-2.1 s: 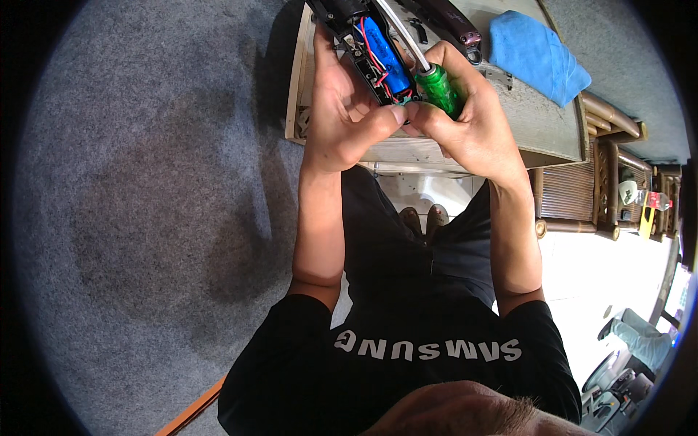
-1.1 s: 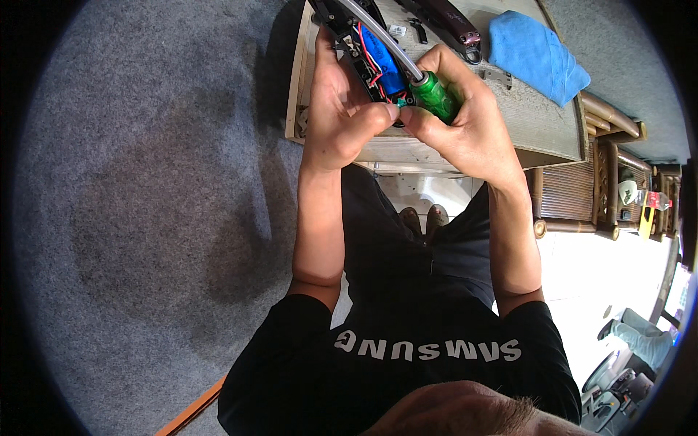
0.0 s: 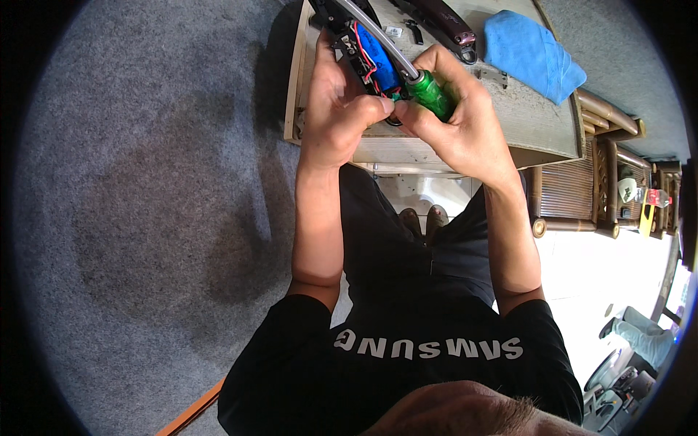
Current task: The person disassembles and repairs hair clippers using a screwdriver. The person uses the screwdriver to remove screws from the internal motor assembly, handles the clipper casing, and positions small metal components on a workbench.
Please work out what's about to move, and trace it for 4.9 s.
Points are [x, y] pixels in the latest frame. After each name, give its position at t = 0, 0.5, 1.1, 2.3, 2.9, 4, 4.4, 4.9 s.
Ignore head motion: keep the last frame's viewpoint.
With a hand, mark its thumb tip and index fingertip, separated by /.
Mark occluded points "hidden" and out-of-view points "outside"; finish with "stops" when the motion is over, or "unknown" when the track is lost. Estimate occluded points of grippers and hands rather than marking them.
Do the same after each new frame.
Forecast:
green-handled screwdriver: [411, 71] [414, 71] [407, 73] [412, 64] [409, 67] [406, 64] [408, 61] [408, 42]
black hair clipper body with blue battery: [363, 49] [364, 49] [363, 52] [368, 50] [368, 52] [364, 48] [362, 47] [361, 31]
left hand: [378, 101]/[370, 34] [382, 107]/[352, 19] [373, 110]/[364, 27] [376, 112]/[361, 24] [378, 114]/[370, 28] [369, 81]/[363, 29] [370, 79]/[362, 28] [385, 80]/[362, 21]
right hand: [401, 114]/[411, 92] [403, 113]/[411, 90] [404, 115]/[410, 90] [409, 114]/[412, 84] [410, 114]/[412, 83] [404, 112]/[407, 81] [404, 109]/[408, 82] [399, 89]/[414, 77]

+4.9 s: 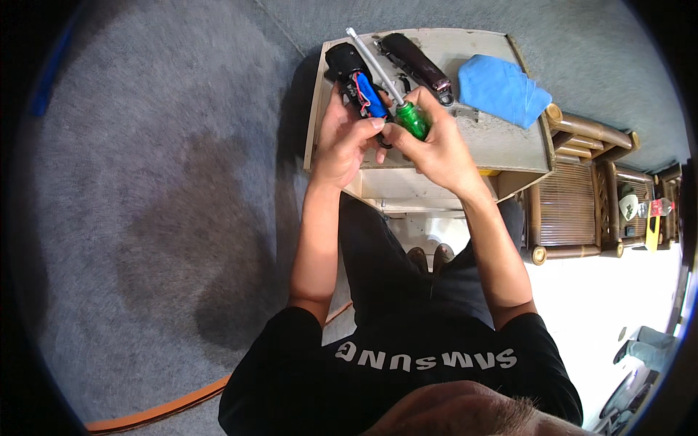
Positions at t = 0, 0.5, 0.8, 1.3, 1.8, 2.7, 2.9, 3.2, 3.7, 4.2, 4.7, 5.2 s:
green-handled screwdriver: [394, 94] [429, 88] [385, 48] [353, 75] [369, 40] [380, 85] [379, 86] [383, 87] [393, 78] [387, 78] [379, 77] [380, 79]
black hair clipper body with blue battery: [360, 87] [323, 94] [323, 94] [326, 97] [338, 95] [342, 97] stops
maroon clipper cover: hidden [358, 85] [358, 85] [346, 80] [346, 37] [341, 81] [343, 80] [347, 80] [353, 78] [349, 81] stops
left hand: [378, 124]/[362, 78] [345, 111]/[330, 90] [353, 113]/[330, 86] [354, 114]/[323, 87] [371, 129]/[317, 78] [385, 126]/[314, 77] [384, 128]/[315, 76] [381, 124]/[320, 71] [386, 123]/[323, 71] [387, 122]/[323, 71] [386, 120]/[326, 67] [389, 122]/[319, 70]
right hand: [388, 131]/[400, 121] [391, 111]/[407, 125] [372, 66]/[385, 70] [358, 99]/[373, 83] [362, 58]/[373, 36] [365, 105]/[375, 76] [363, 104]/[373, 75] [367, 101]/[376, 74] [366, 97]/[379, 75] [362, 102]/[377, 79] [362, 98]/[374, 82] [364, 100]/[380, 95]

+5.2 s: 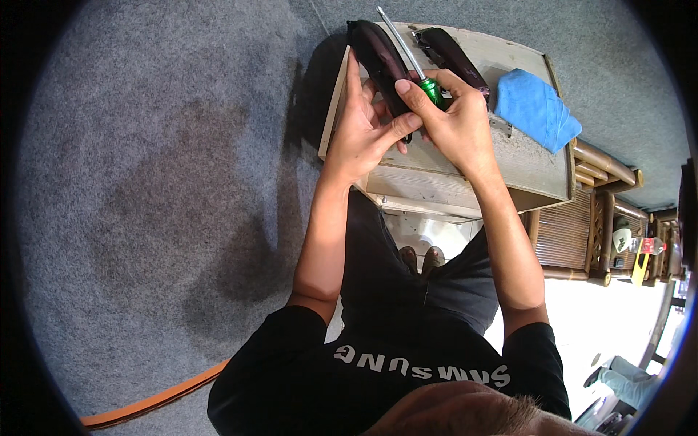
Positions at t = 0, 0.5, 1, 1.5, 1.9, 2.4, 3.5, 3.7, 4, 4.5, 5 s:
green-handled screwdriver: [419, 71] [421, 70] [421, 73] [451, 82] [459, 88] [465, 89] [462, 90] [463, 92] [472, 89] stops
black hair clipper body with blue battery: [377, 78] [378, 79] [380, 77] [403, 97] [412, 106] [417, 107] [413, 108] [415, 108] [411, 104] [415, 101] [419, 103]
maroon clipper cover: [387, 68] [389, 68] [389, 69] [406, 97] [410, 107] [416, 109] [416, 112] [420, 113] [420, 108] [430, 101] [440, 99]
left hand: [424, 120]/[352, 49] [422, 119]/[357, 47] [417, 121]/[356, 46] [398, 146]/[405, 72] [393, 98]/[418, 89] [405, 105]/[415, 78] [402, 110]/[409, 74] [409, 118]/[404, 67] [420, 122]/[402, 62] [432, 116]/[404, 60] [439, 134]/[408, 63]
right hand: [400, 91]/[414, 88] [402, 90]/[420, 90] [400, 91]/[416, 95] [420, 90]/[419, 93] [424, 97]/[429, 105] [429, 92]/[428, 102] [437, 94]/[424, 96] [441, 96]/[426, 95] [439, 90]/[436, 88] [427, 92]/[438, 97] [430, 96]/[443, 99]

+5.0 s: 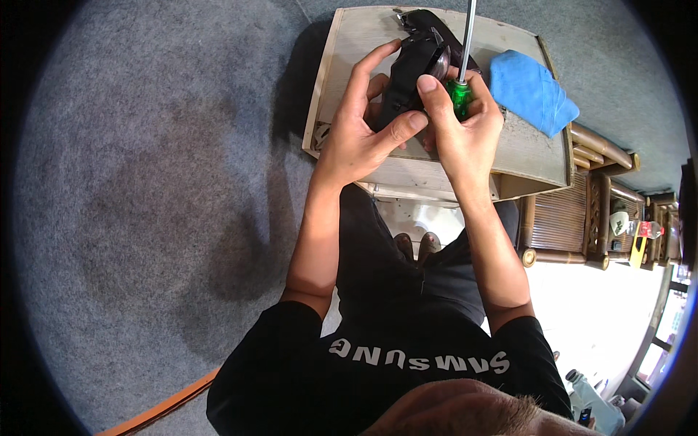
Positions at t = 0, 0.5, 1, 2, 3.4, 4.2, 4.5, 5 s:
green-handled screwdriver: [462, 74] [462, 75] [458, 75] [450, 75] [489, 57] [463, 67] [421, 69] [418, 64]
black hair clipper body with blue battery: [406, 87] [406, 87] [402, 87] [399, 84] [358, 77] [337, 76] [337, 78] [345, 75]
maroon clipper cover: [429, 83] [430, 82] [426, 80] [415, 82] [359, 77] [339, 76] [340, 78] [347, 74]
left hand: [429, 120]/[393, 46] [430, 127]/[391, 49] [428, 124]/[395, 54] [419, 123]/[396, 58] [376, 74]/[372, 73] [353, 65]/[351, 66] [351, 62]/[351, 68] [355, 63]/[358, 69]
right hand: [418, 79]/[432, 83] [421, 81]/[434, 84] [416, 80]/[431, 86] [410, 80]/[425, 79] [466, 60]/[477, 65] [448, 71]/[460, 69] [420, 81]/[432, 78] [418, 81]/[435, 79]

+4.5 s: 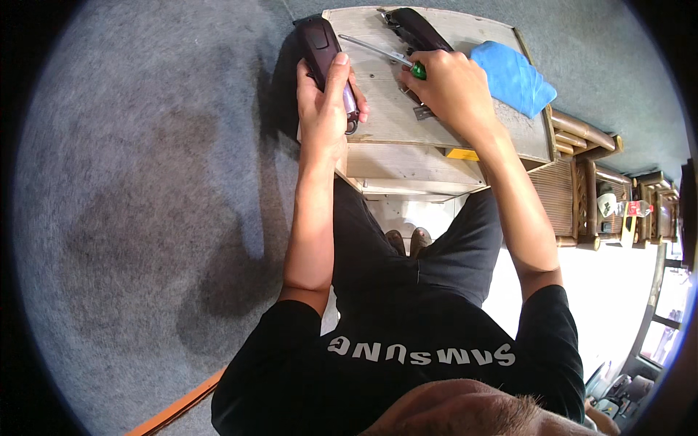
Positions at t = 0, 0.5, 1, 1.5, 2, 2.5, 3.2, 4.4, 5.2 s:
green-handled screwdriver: [406, 63] [402, 59] [381, 88] [397, 78] [397, 82] [393, 85] [411, 76] [486, 40] [405, 54]
black hair clipper body with blue battery: [328, 72] [335, 69] [341, 65] [339, 61] [345, 64] [347, 65] [340, 71] stops
maroon clipper cover: [330, 72] [337, 68] [349, 60] [362, 56] [360, 60] [359, 64] [347, 69] stops
tiny dark screw: [401, 74] [401, 74] [401, 74] [401, 74] [401, 74] [401, 74] [401, 74] [401, 74] [413, 34]
left hand: [341, 56]/[340, 63] [345, 57]/[347, 63] [344, 61]/[336, 46] [342, 58]/[337, 48] [339, 62]/[343, 49] [338, 62]/[344, 50] [351, 68]/[344, 57] [361, 73]/[343, 52] [364, 72]/[343, 53]
right hand: [405, 74]/[416, 71] [403, 75]/[418, 72] [356, 107]/[385, 98] [365, 104]/[393, 109] [362, 109]/[394, 114] [362, 110]/[391, 115] [375, 93]/[383, 97] [445, 30]/[438, 33] [403, 69]/[418, 70]

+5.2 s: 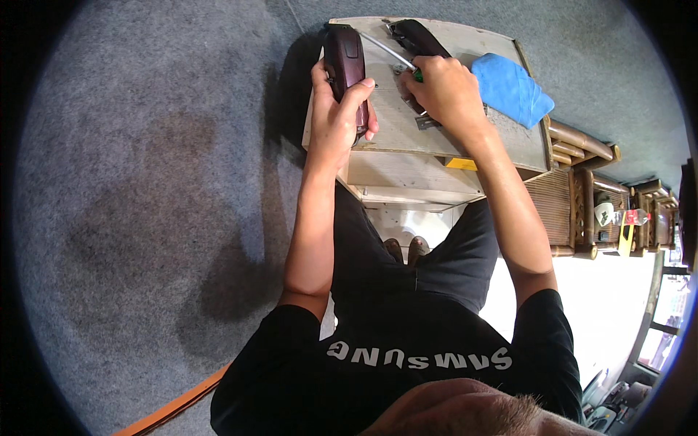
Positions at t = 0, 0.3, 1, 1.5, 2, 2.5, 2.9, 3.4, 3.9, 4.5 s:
green-handled screwdriver: [408, 65] [469, 40] [451, 50] [431, 63] [425, 66] [447, 91] [447, 94] [443, 100] stops
black hair clipper body with blue battery: [346, 81] [378, 82] [383, 87] [373, 105] [363, 116] [350, 112] stops
maroon clipper cover: [351, 80] [383, 82] [387, 89] [374, 108] [365, 117] [353, 114] stops
tiny dark screw: [407, 48] [422, 31] [412, 44] hidden hidden hidden hidden hidden hidden hidden
left hand: [369, 82]/[348, 63] [394, 105]/[380, 67] [406, 107]/[380, 53] [385, 93]/[379, 66] [377, 75]/[376, 75] [377, 84]/[366, 69] [374, 85]/[361, 68] [383, 88]/[361, 72] [386, 90]/[364, 75] [387, 99]/[368, 70]
right hand: [406, 79]/[419, 81] [428, 32]/[421, 38] [412, 51]/[416, 48] [399, 66]/[398, 69] [417, 58]/[411, 62] [454, 113]/[450, 89] [459, 117]/[459, 95] [459, 122]/[458, 101] [458, 121]/[457, 103] [460, 120]/[459, 112]

